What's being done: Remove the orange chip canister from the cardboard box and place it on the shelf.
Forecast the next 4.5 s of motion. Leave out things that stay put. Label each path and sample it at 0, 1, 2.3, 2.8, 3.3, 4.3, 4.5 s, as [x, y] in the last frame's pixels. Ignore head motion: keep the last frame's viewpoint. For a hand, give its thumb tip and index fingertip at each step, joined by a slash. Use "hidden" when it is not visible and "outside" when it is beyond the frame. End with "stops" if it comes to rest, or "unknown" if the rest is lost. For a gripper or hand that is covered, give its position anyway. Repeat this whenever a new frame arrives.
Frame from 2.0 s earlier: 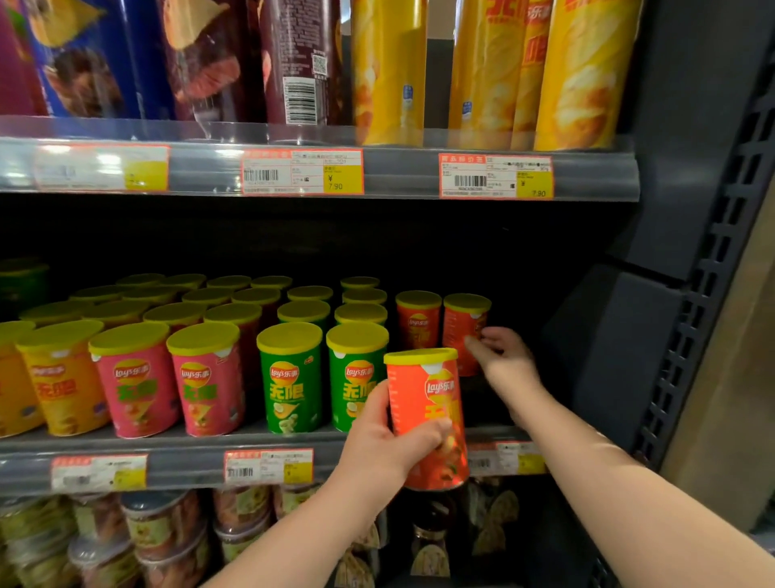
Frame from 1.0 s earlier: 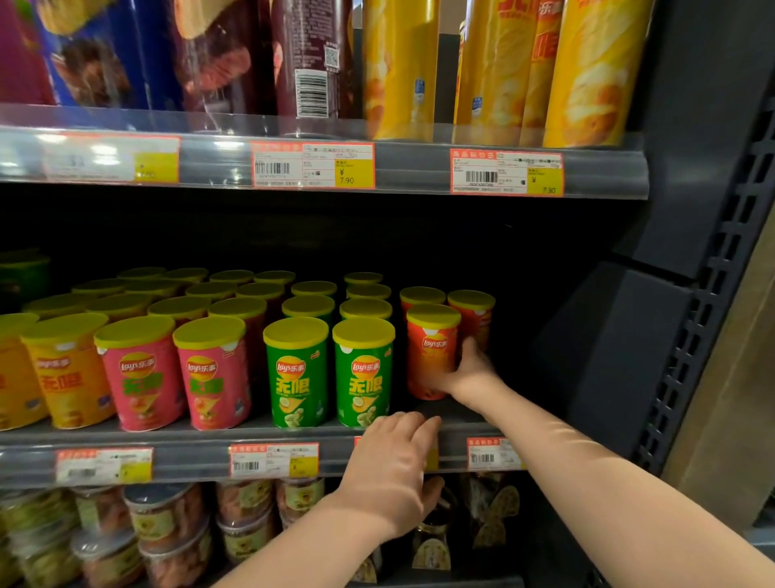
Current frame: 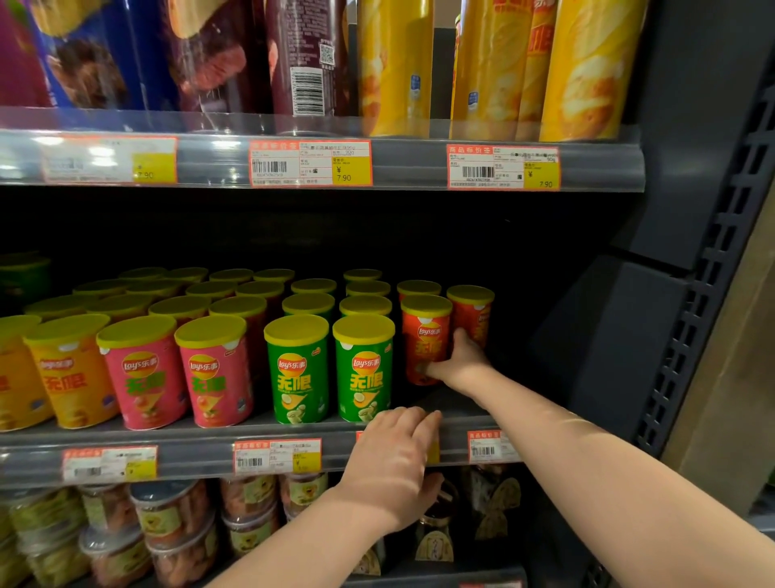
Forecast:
left hand: [452, 495]/[442, 425] [376, 581]/[358, 518] outside unknown
right hand: [419, 366]/[444, 335] [393, 497]/[380, 462] outside unknown

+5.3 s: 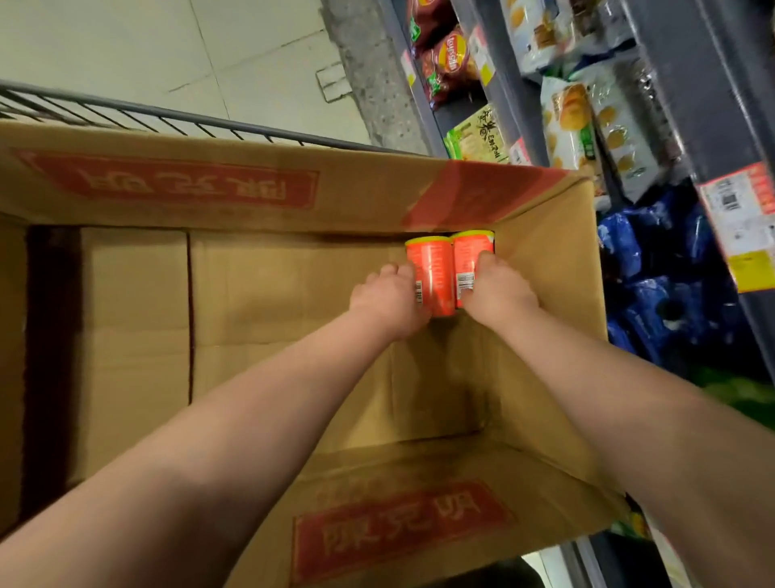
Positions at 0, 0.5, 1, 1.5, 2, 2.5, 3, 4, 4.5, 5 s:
orange chip canister with yellow lid: [432, 276] [413, 275] [401, 299] [384, 365] outside hidden hidden hidden hidden hidden
orange chip canister with yellow lid: [473, 267] [455, 273] [452, 299] [473, 367] outside hidden hidden hidden hidden hidden
left hand: [436, 307]/[408, 272] [439, 288]/[397, 266] [426, 312]/[381, 287] [430, 412]/[375, 336] outside unknown
right hand: [462, 292]/[482, 262] [442, 284]/[477, 252] [423, 313]/[463, 300] [420, 385]/[486, 360] outside unknown

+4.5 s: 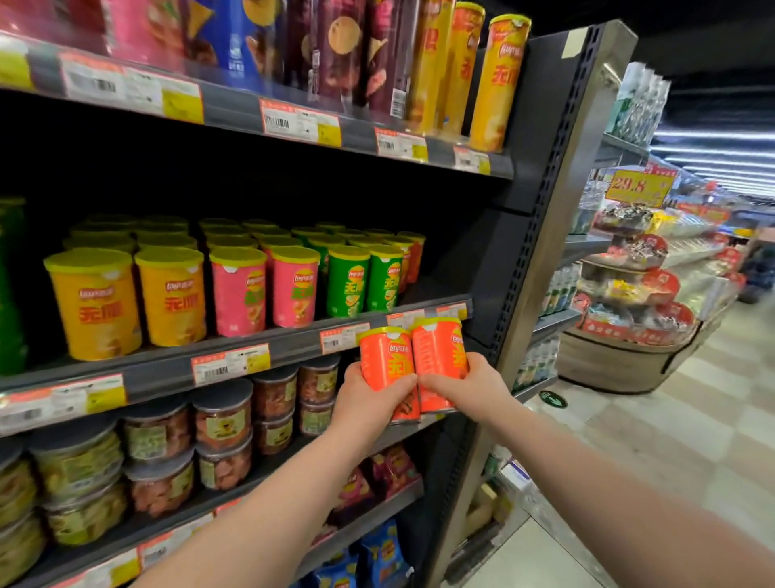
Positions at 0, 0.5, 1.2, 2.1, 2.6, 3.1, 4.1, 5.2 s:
orange chip canister with yellow lid: [390, 372] [377, 356] [423, 304] [430, 298] [442, 273] [430, 267] [422, 274] [431, 272]
orange chip canister with yellow lid: [441, 363] [437, 330] [441, 265] [421, 264] [437, 248] stops
left hand: [416, 373]/[378, 362] [400, 353]/[364, 342] [441, 302]/[412, 286] [443, 297]/[423, 281] [457, 275]/[441, 256] [440, 311]/[425, 297] [437, 311]/[424, 294] [374, 384]/[358, 364]
right hand: [419, 372]/[447, 357] [418, 337]/[443, 326] [428, 273]/[445, 265] [410, 280]/[426, 263] [455, 246]/[437, 255] [429, 268]/[434, 250] [423, 282]/[426, 263] [389, 358]/[378, 341]

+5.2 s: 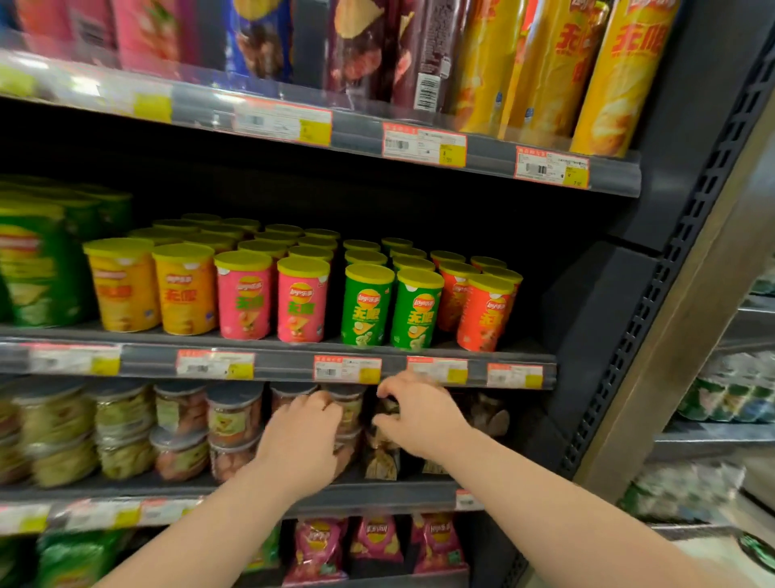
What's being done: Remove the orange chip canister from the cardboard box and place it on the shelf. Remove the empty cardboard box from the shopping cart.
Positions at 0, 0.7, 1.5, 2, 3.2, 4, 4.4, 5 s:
left hand: [344, 436]/[342, 405] outside outside outside unknown
right hand: [374, 410]/[377, 385] outside outside outside outside outside outside outside

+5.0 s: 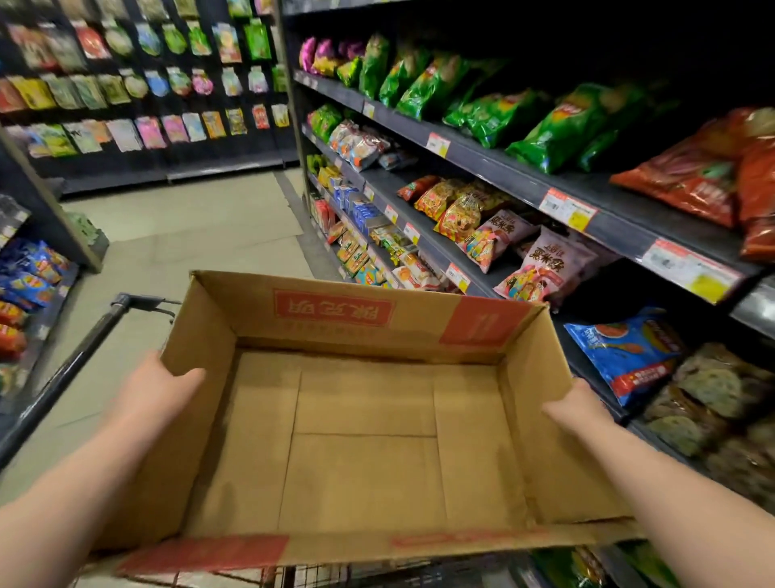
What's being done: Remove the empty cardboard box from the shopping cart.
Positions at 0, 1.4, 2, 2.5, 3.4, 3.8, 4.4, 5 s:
open cardboard box with red print: [366, 427] outside hidden hidden hidden hidden hidden hidden
left hand: [202, 371]/[169, 365] [389, 466]/[366, 408] unknown

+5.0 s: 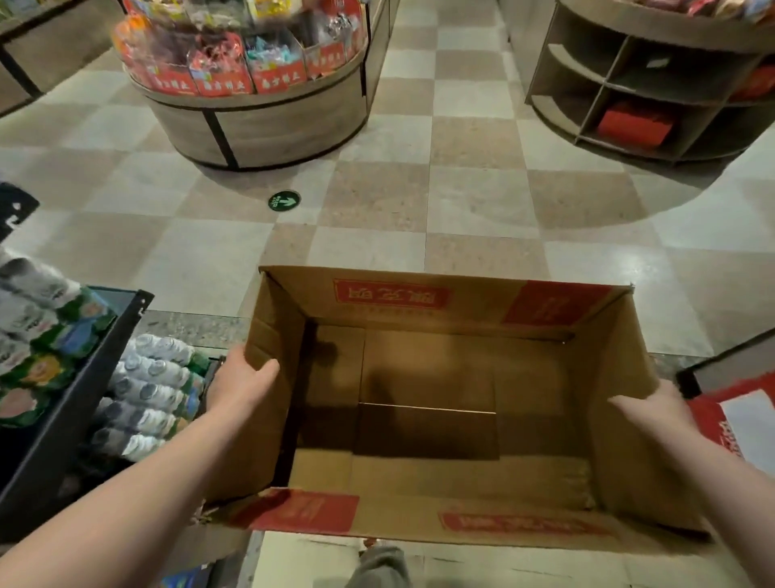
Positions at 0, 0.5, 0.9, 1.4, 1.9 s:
open cardboard box with red print: [430, 406] [430, 378] [432, 391] [427, 407] [425, 413]
left hand: [274, 358]/[253, 349] [312, 345]/[293, 336] [333, 367]/[315, 366] [343, 389]/[329, 388] [345, 400]/[334, 397]
right hand: [608, 397]/[654, 385] [570, 385]/[597, 386] [539, 397]/[565, 397] [517, 415]/[539, 416] [508, 424]/[520, 423]

